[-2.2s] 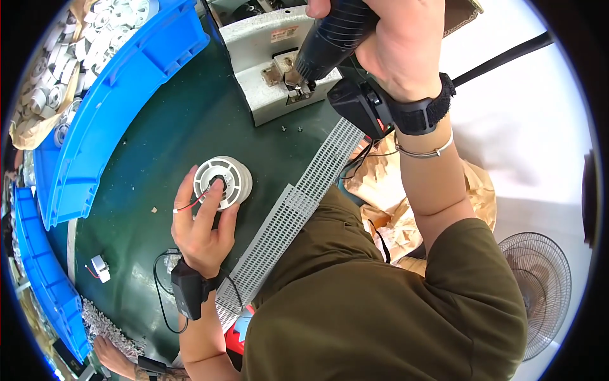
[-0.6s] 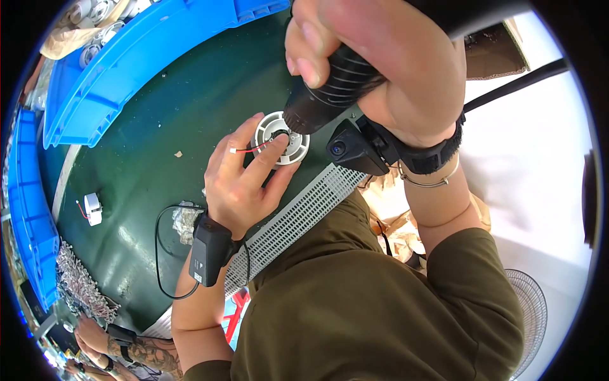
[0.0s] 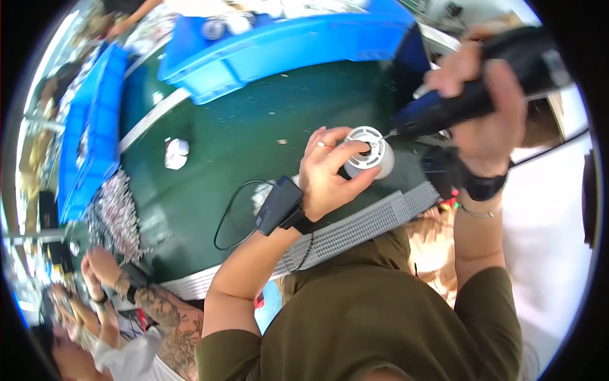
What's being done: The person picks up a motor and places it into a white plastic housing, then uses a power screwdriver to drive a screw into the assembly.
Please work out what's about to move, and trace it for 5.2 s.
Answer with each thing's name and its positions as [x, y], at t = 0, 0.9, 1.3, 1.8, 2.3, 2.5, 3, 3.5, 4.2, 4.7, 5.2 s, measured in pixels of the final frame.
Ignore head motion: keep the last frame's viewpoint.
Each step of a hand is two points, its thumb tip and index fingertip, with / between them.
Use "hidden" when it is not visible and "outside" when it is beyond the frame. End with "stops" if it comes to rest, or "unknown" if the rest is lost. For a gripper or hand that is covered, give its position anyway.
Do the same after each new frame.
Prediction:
black power screwdriver: [481, 84] outside stops
white round housing with motor: [364, 148] [144, 164] [144, 164] [144, 164] [144, 164] [144, 164] [144, 164] [144, 164] [144, 164] hidden hidden
bunch of small wired motors: hidden hidden hidden [465, 76] [475, 78] [486, 74] [509, 86] hidden [306, 91] [335, 98] [335, 98]
small motor with red wires: hidden hidden hidden hidden hidden hidden hidden hidden hidden [334, 89] [413, 116]
left hand: [371, 171]/[363, 151] [446, 253]/[450, 180] [448, 45]/[440, 49] [465, 57]/[446, 54] [484, 75]/[477, 76] [497, 75]/[490, 75] [519, 86]/[511, 85] unknown
right hand: [503, 69]/[466, 36] [483, 148]/[493, 141] [464, 117]/[484, 112] [491, 95]/[486, 99] [490, 84]/[484, 78] [498, 85]/[497, 78] [521, 99]/[521, 88] unknown

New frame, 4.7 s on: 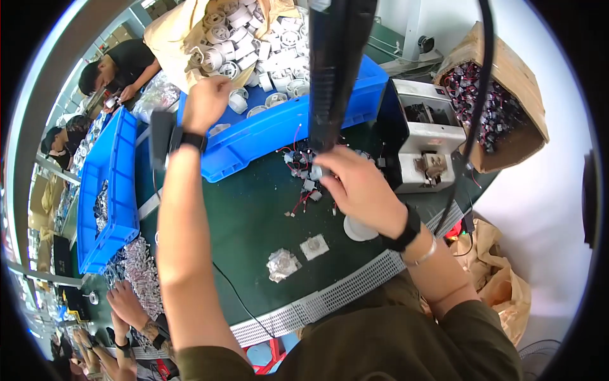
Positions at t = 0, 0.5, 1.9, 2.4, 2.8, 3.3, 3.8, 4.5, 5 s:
black power screwdriver: [335, 62] [335, 62] [335, 62] [335, 62] [335, 62] [462, 153] [464, 159] [465, 176] [434, 172]
white round plastic housing: hidden [221, 98] [365, 219] stops
small motor with red wires: [318, 172] [388, 182] [375, 201] [368, 216] stops
left hand: [231, 89]/[231, 84] [219, 95]/[216, 85] [363, 240]/[359, 190] [374, 233]/[351, 205] [362, 235]/[367, 218] [354, 236]/[359, 216] unknown
right hand: [327, 179]/[321, 159] [387, 195]/[384, 170] [382, 213]/[375, 193] [368, 223]/[370, 209] [377, 47]/[389, 37] [486, 107]/[483, 91] [482, 126]/[485, 107] [480, 148]/[474, 119] [430, 159]/[420, 121]

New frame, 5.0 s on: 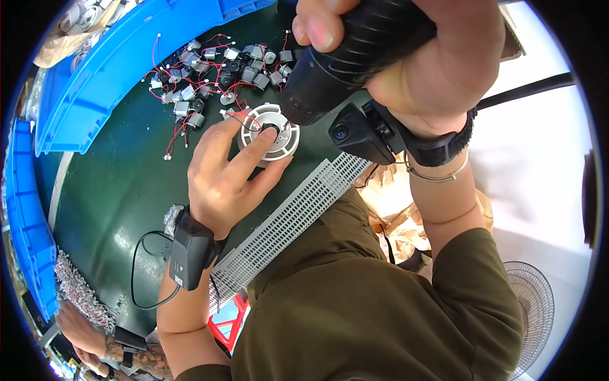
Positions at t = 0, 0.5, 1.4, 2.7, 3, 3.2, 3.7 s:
black power screwdriver: [366, 46] hidden hidden hidden [355, 49] [354, 49] [355, 64]
left hand: [272, 158]/[268, 133] [274, 159]/[267, 133] [269, 157]/[263, 129] [282, 148]/[268, 117] [269, 163]/[262, 131] [272, 162]/[267, 135] [279, 162]/[268, 139]

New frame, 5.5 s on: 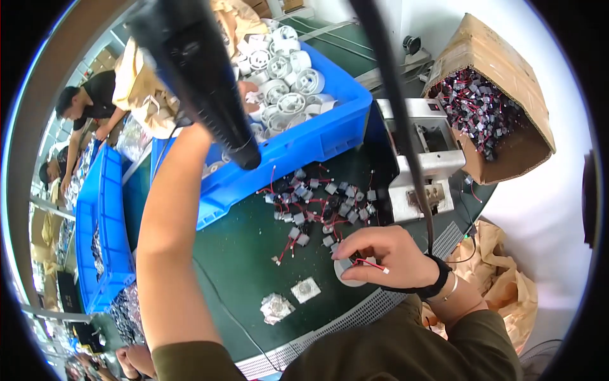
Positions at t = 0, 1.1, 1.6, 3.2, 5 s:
black power screwdriver: [195, 71] [195, 71] [195, 71] hidden [455, 179]
white round plastic housing: [252, 99] [256, 236] [339, 280] [353, 267] [353, 267]
small motor with red wires: [341, 251] [378, 243] [347, 276] [352, 267] [352, 267]
left hand: [257, 107]/[265, 91] [212, 211]/[254, 198] [305, 290]/[330, 249] [356, 282]/[341, 247] [347, 285]/[342, 262]
right hand: [344, 278]/[339, 257] [372, 267]/[375, 241] [364, 291]/[365, 267] unknown

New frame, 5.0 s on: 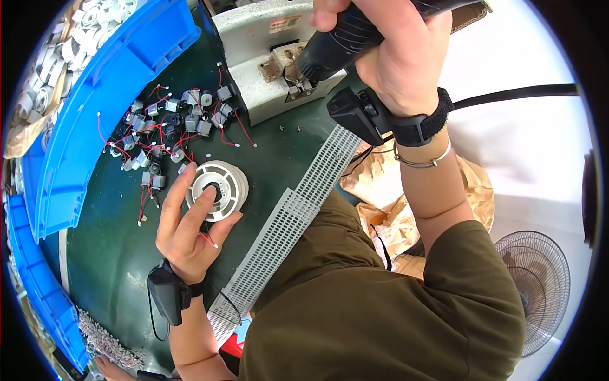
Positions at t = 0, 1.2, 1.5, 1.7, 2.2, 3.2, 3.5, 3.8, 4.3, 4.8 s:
black power screwdriver: [347, 36] [341, 40] [348, 47] [292, 65] [289, 64] [281, 21] hidden hidden hidden hidden
white round plastic housing: [214, 191] [214, 191] [214, 191] [214, 191] [214, 191] [228, 176] [86, 261] [80, 305] hidden hidden
small motor with red wires: [212, 191] [212, 191] [212, 191] [212, 191] [212, 191] [216, 189] [86, 262] hidden hidden hidden
left hand: [236, 215]/[211, 187] [237, 210]/[211, 185] [240, 206]/[216, 185] [241, 203]/[219, 186] [245, 201]/[223, 186] [243, 200]/[218, 184] [93, 257]/[79, 254] [48, 270]/[30, 266] [97, 64]/[98, 48] [105, 52]/[108, 48]

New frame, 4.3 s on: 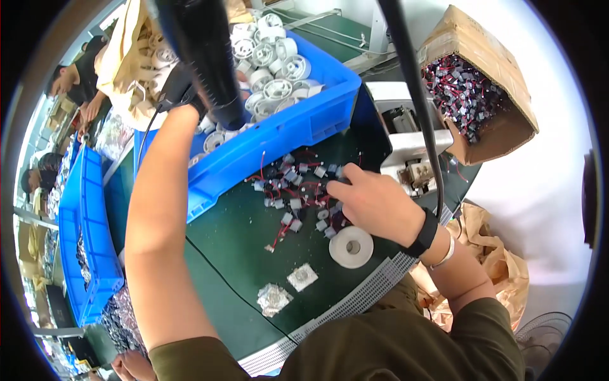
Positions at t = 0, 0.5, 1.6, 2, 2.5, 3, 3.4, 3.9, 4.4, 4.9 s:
small motor with red wires: hidden hidden hidden hidden [359, 177] [370, 197] [373, 178] [382, 172] [388, 173] [365, 236]
left hand: [251, 96]/[250, 80] [259, 89]/[259, 86] [291, 98]/[295, 81] [241, 90]/[222, 66] [356, 257]/[339, 210] [342, 244]/[329, 215] [344, 204]/[348, 194] [354, 199]/[358, 195] [327, 192]/[327, 185] [355, 268]/[344, 214]
right hand: [352, 200]/[342, 193] [340, 178]/[326, 163] [373, 172]/[365, 160] [373, 177]/[366, 166] [370, 181]/[363, 169] [376, 206]/[370, 192] [373, 184]/[371, 170] [378, 180]/[378, 165] [391, 182]/[384, 169] [369, 240]/[358, 226]

